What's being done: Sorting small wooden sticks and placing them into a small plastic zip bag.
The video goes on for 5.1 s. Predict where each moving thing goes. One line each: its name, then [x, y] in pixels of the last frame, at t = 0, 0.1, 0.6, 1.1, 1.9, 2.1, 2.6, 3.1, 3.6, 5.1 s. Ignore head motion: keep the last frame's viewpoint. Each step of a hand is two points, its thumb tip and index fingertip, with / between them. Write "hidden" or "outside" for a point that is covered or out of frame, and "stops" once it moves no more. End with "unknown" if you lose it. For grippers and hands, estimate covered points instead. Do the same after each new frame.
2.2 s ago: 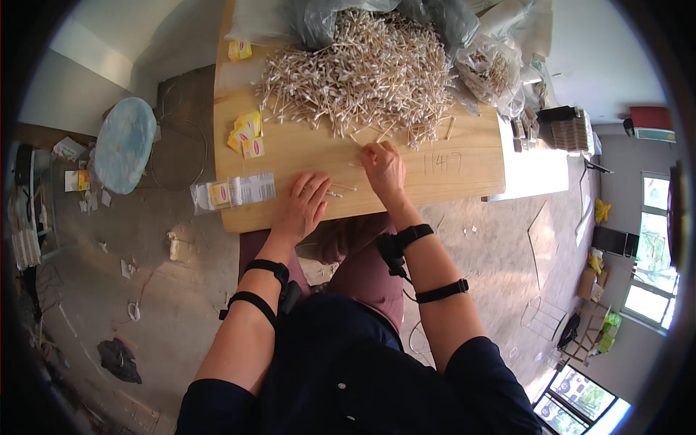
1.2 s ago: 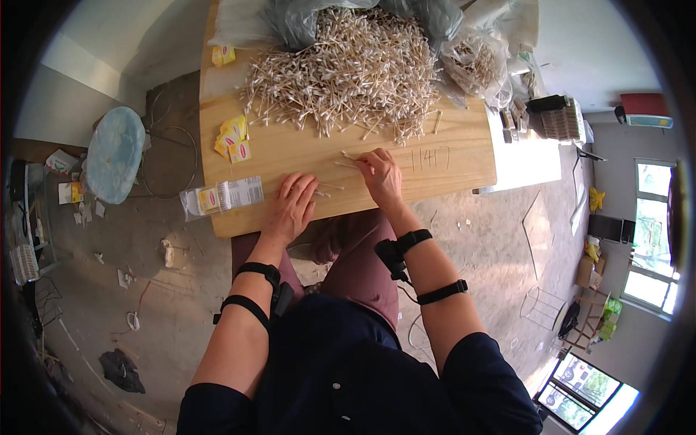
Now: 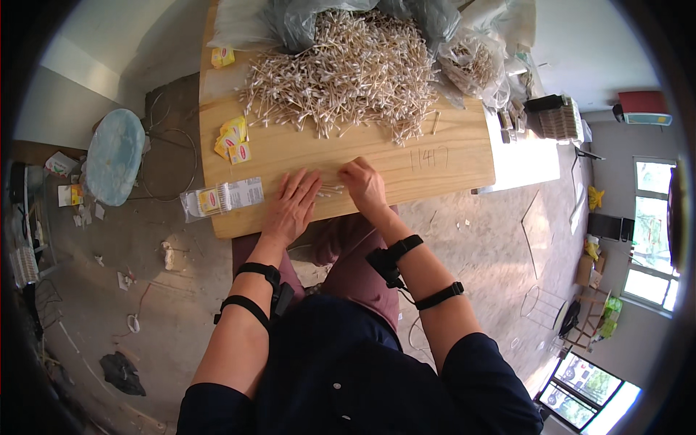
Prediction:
right hand: [342, 172]/[344, 170] [337, 167]/[341, 165] [352, 151]/[357, 151] [359, 151]/[360, 149] [345, 155]/[344, 149] [354, 149]/[354, 146] [335, 171]/[335, 169] [369, 170]/[369, 167] [384, 164]/[386, 158] [328, 213]/[325, 191]

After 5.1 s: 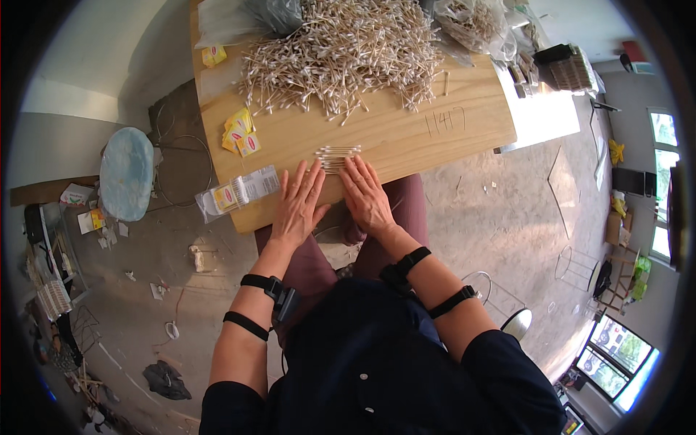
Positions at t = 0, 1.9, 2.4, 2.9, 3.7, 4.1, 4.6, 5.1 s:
first bunch of wooden cotton swabs: [337, 159] [338, 161] [339, 160] [329, 159] [296, 167] [298, 168] [294, 169] [303, 165]
left hand: [322, 206]/[323, 169] [328, 199]/[325, 162] [336, 176]/[319, 133] [305, 151]/[294, 128] [274, 165]/[267, 143] [304, 217]/[271, 187] [310, 205]/[288, 159] [283, 217]/[249, 187]
right hand: [349, 191]/[343, 168] [349, 187]/[337, 165] [373, 171]/[374, 146] [354, 146]/[351, 128] [314, 153]/[311, 133] [305, 190]/[298, 155] [302, 180]/[295, 150] [306, 176]/[298, 148]

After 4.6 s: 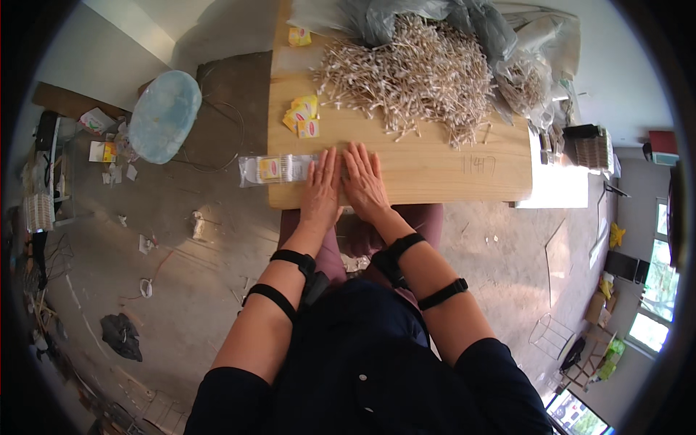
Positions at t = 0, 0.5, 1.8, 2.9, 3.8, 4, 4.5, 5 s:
first bunch of wooden cotton swabs: [338, 167] [347, 166] [307, 168] [301, 168] [281, 171] [274, 168] stops
left hand: [340, 205]/[337, 156] [315, 206]/[296, 167] [293, 197]/[278, 157] [296, 202]/[281, 158] [260, 160]/[263, 164] [253, 162]/[254, 164] [325, 201]/[331, 195] [355, 192]/[359, 168]
right hand: [343, 179]/[345, 150] [347, 177]/[348, 150] [315, 180]/[313, 152] [300, 184]/[300, 152] [294, 161]/[285, 149] [294, 159]/[286, 145] [411, 140]/[407, 131] [389, 168]/[391, 157]

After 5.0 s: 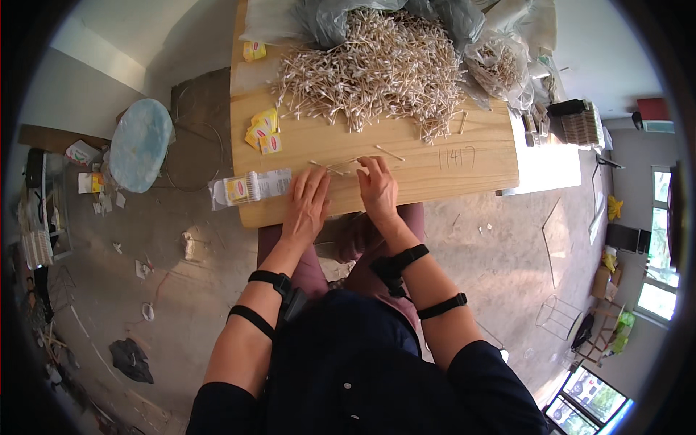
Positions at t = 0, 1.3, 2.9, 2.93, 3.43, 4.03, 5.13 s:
second bunch of wooden cotton swabs: [335, 169] [351, 181] [356, 177] [356, 177] [352, 177] stops
left hand: [326, 200]/[327, 175] [345, 210]/[347, 177] [344, 204]/[347, 170] stops
right hand: [359, 171]/[359, 160] [365, 134]/[370, 134] [368, 168]/[370, 165] [369, 167]/[370, 165] [357, 181]/[359, 177] [376, 183]/[376, 178] [360, 169]/[361, 167]

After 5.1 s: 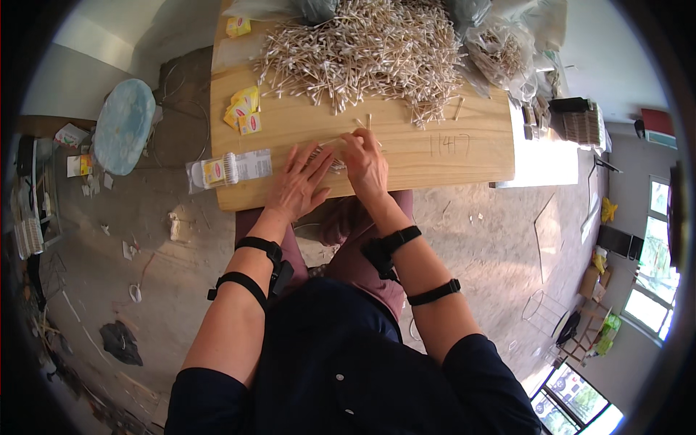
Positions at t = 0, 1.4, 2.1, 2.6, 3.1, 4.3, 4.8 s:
right hand: [346, 152]/[346, 149] [363, 134]/[377, 120] [336, 133]/[340, 130] [365, 141]/[367, 138] [353, 142]/[356, 141] [346, 150]/[347, 148] [312, 137]/[313, 134]

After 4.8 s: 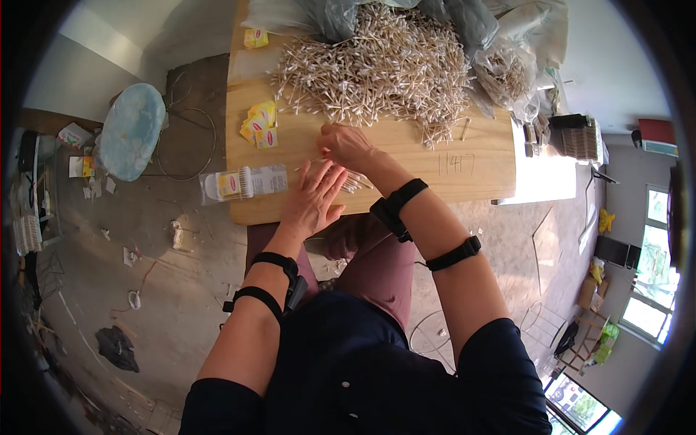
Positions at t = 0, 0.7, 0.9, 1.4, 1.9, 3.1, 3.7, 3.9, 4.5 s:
second bunch of wooden cotton swabs: [350, 179] [349, 176] [347, 174] [342, 174] [337, 173] [345, 179] [341, 176] [335, 176] [304, 178]
left hand: [340, 207]/[344, 171] [340, 191]/[334, 147] [346, 189]/[335, 143] [332, 212]/[344, 169] [326, 202]/[330, 160] [332, 173]/[334, 142] [330, 162]/[325, 135] [331, 162]/[326, 136] [265, 186]/[253, 160]
right hand: [325, 153]/[326, 150] [375, 171]/[372, 157] [370, 175]/[372, 155] [344, 202]/[348, 173] [335, 199]/[348, 166] [368, 171]/[374, 151] [365, 168]/[369, 149] [353, 166]/[356, 146] [344, 179]/[344, 155]

